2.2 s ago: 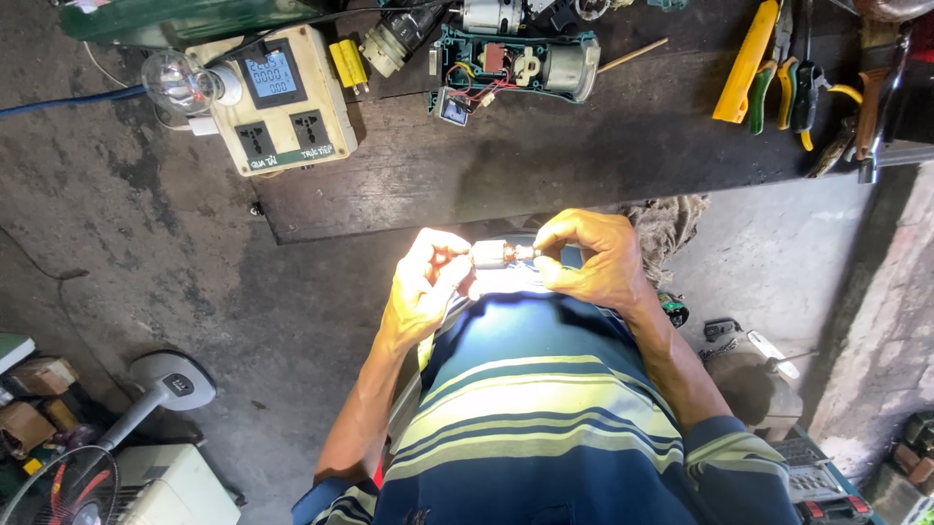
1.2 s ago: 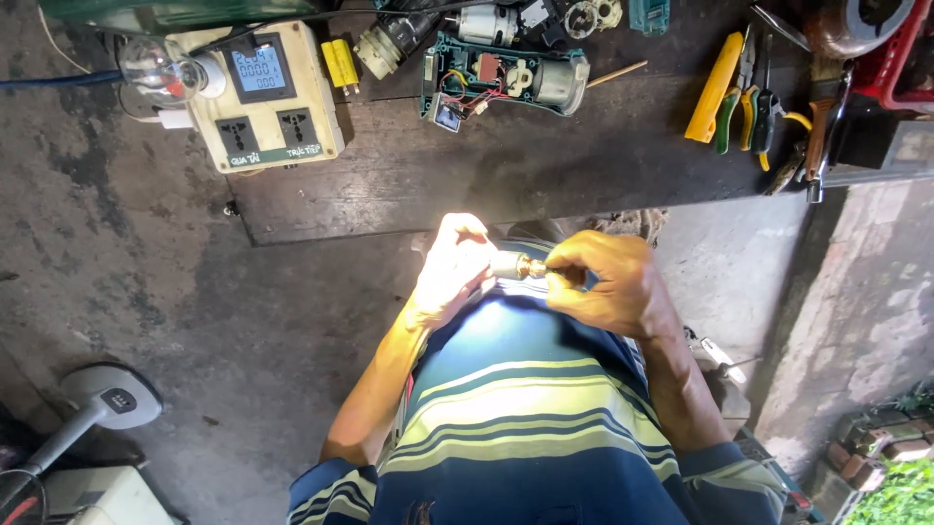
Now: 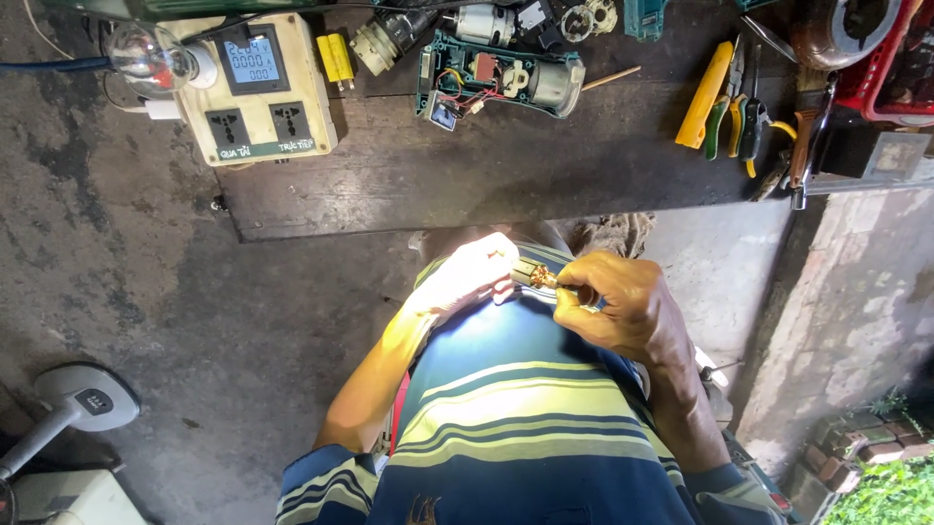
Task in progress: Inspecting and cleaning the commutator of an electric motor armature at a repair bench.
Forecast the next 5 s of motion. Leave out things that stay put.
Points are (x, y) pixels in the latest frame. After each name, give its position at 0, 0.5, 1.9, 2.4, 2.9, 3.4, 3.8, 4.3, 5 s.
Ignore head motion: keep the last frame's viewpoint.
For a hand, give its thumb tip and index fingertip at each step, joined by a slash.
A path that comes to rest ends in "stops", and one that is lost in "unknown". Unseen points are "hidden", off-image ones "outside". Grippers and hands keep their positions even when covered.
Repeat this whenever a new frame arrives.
small motor armature with copper windings: (534, 274) (531, 278) (547, 257) (543, 260) (540, 266) (525, 258) (516, 260) (520, 263) (526, 265)
left hand: (511, 267)/(516, 270) (500, 265)/(508, 265) (508, 250)/(516, 240) (521, 243)/(533, 257) (514, 260)/(525, 246) (497, 258)/(505, 252) (479, 265)/(479, 253) (481, 266)/(490, 259) (492, 273)/(487, 255)
right hand: (558, 289)/(560, 286) (555, 287)/(557, 286) (555, 274)/(554, 270) (562, 278)/(560, 277) (555, 280)/(554, 276) (556, 269)/(559, 258) (554, 268)/(559, 249) (549, 276)/(560, 261) (554, 271)/(564, 261)

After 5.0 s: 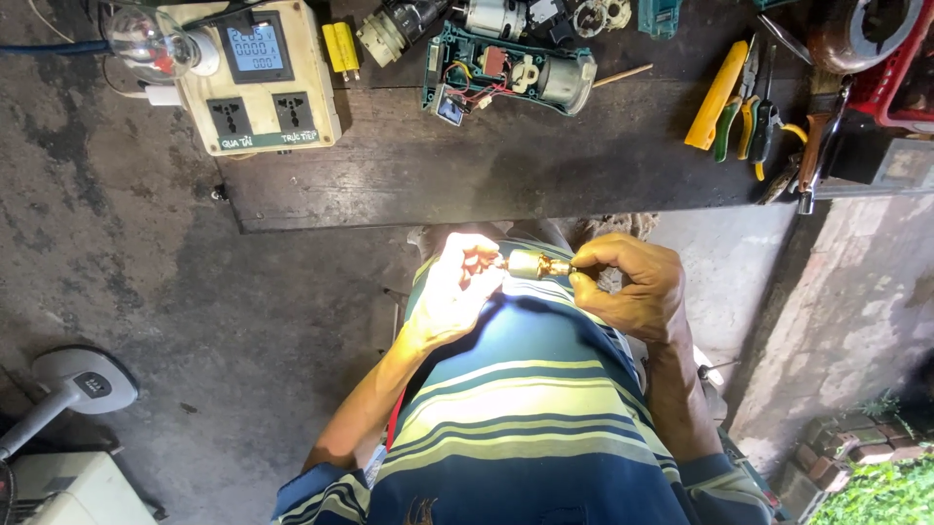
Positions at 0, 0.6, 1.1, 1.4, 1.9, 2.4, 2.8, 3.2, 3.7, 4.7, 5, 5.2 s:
small motor armature with copper windings: (534, 265) (535, 264) (535, 265) (538, 269) (537, 269) (535, 268) (536, 263) (536, 266) (542, 262) (555, 267) stops
left hand: (499, 273)/(495, 254) (502, 270)/(501, 259) (499, 270)/(502, 275) (499, 268)/(504, 279) (498, 280)/(505, 277) (483, 281)/(504, 267) (498, 267)/(502, 255) (491, 275)/(498, 262) (504, 258)/(509, 253) (526, 261)/(527, 244) (521, 260)/(513, 236) (524, 265)/(524, 242)
right hand: (563, 272)/(574, 263) (563, 272)/(575, 263) (567, 272)/(578, 263) (569, 274)/(579, 263) (569, 275)/(580, 265) (569, 275)/(577, 264) (569, 274)/(578, 265) (566, 273)/(578, 265) (571, 271)/(583, 263) (585, 280)/(583, 279) (582, 283)/(580, 282) (578, 281)/(575, 280)

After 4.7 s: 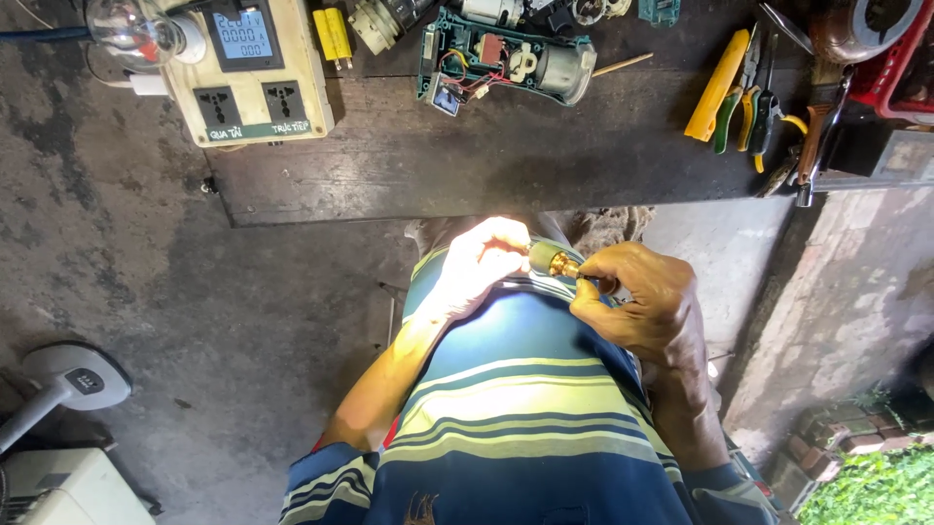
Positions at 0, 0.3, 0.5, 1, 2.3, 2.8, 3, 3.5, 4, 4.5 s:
small motor armature with copper windings: (553, 261) (547, 265) (547, 261) (547, 264) (540, 255) (533, 256) (537, 254) (536, 260) (541, 263) (559, 239)
left hand: (523, 255)/(524, 238) (518, 254)/(510, 229) (521, 259)/(521, 235) (524, 261)/(524, 234) (517, 246)/(524, 233) (507, 249)/(514, 238) (516, 254)/(521, 238) (515, 254)/(523, 245) (521, 257)/(523, 251) (524, 242)/(544, 222)
right hand: (583, 274)/(581, 273) (580, 277)/(578, 276) (576, 276)/(574, 274) (575, 277)/(576, 277) (563, 274)/(564, 261) (555, 273)/(556, 263) (559, 267)/(563, 255) (560, 276)/(558, 266) (567, 277)/(568, 269) (565, 269)/(568, 262)

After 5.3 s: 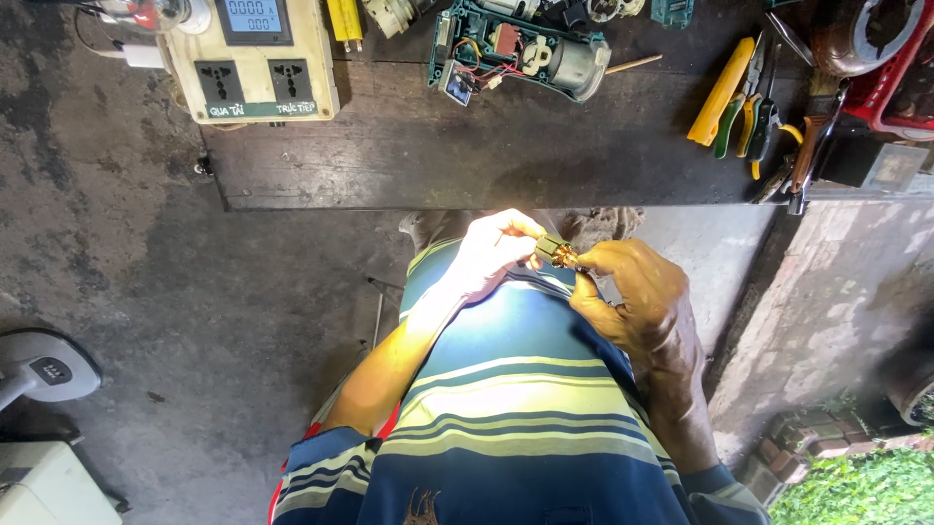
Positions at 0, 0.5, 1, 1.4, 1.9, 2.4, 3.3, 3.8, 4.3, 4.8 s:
left hand: (535, 242)/(543, 230) (532, 244)/(538, 234) (532, 250)/(539, 239) (529, 230)/(551, 232) (531, 250)/(543, 235) (534, 241)/(553, 233) (531, 239)/(542, 250) (531, 249)/(542, 240) (535, 258)/(542, 249) (526, 244)/(539, 241)
right hand: (581, 266)/(577, 260) (583, 266)/(577, 278) (582, 273)/(580, 289) stops

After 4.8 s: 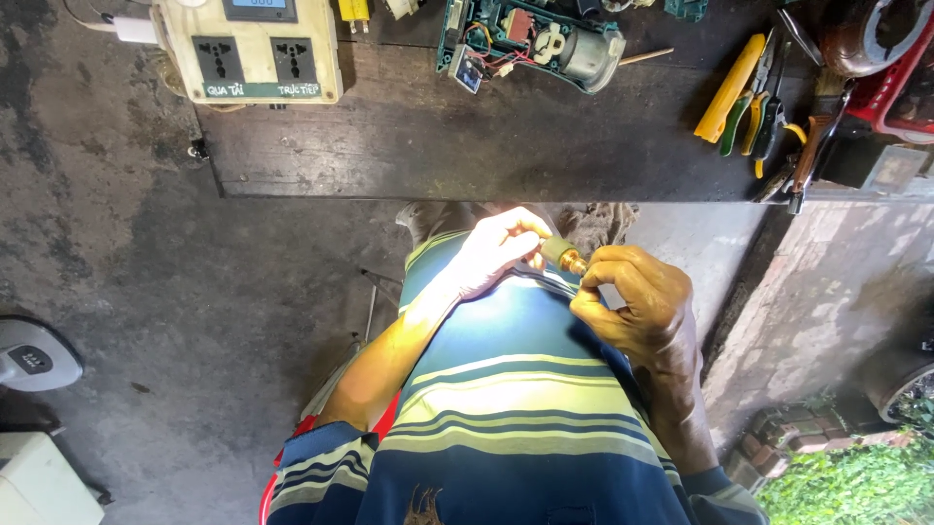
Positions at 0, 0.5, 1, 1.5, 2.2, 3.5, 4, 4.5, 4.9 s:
small motor armature with copper windings: (563, 255) (562, 254) (567, 256) (566, 256) (567, 254) (567, 251) (562, 250) (556, 244) (544, 238)
left hand: (535, 237)/(548, 234) (539, 249)/(545, 237) (538, 241)/(547, 233) (547, 246)/(555, 243) (538, 235)/(552, 238) (540, 247)/(547, 232) (533, 248)/(535, 233) (517, 256)/(519, 246) (502, 243)/(505, 240)
right hand: (591, 270)/(591, 288) (591, 270)/(595, 287) (591, 271)/(598, 290) (592, 270)/(601, 292) (589, 268)/(598, 287) (595, 265)/(600, 285) (594, 262)/(601, 272) (587, 249)/(600, 236) (578, 250)/(583, 228)

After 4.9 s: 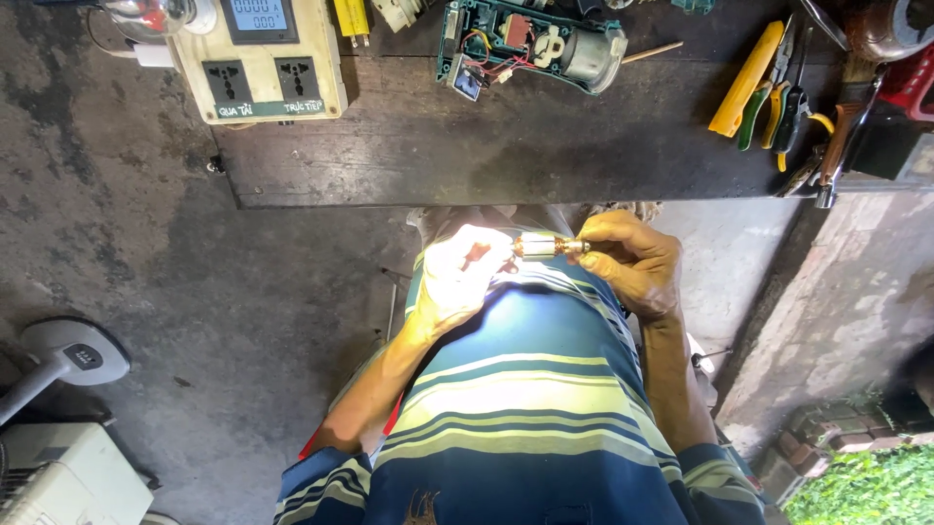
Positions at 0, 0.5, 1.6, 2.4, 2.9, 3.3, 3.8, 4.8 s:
small motor armature with copper windings: (547, 245) (543, 241) (544, 257) (560, 257) (560, 258) (566, 263) stops
left hand: (504, 251)/(508, 248) (504, 244)/(507, 242) (518, 245)/(521, 233) (540, 245)/(552, 245) (536, 248)/(548, 235) (534, 240)/(554, 247) (537, 257)/(548, 286) (534, 259)/(543, 246)
right hand: (582, 256)/(587, 234) (574, 250)/(576, 230) (566, 281)/(570, 277) (576, 286)/(579, 284) (574, 288)/(578, 282) (574, 293)/(581, 289) (572, 296)/(576, 293) (579, 294)/(582, 283)

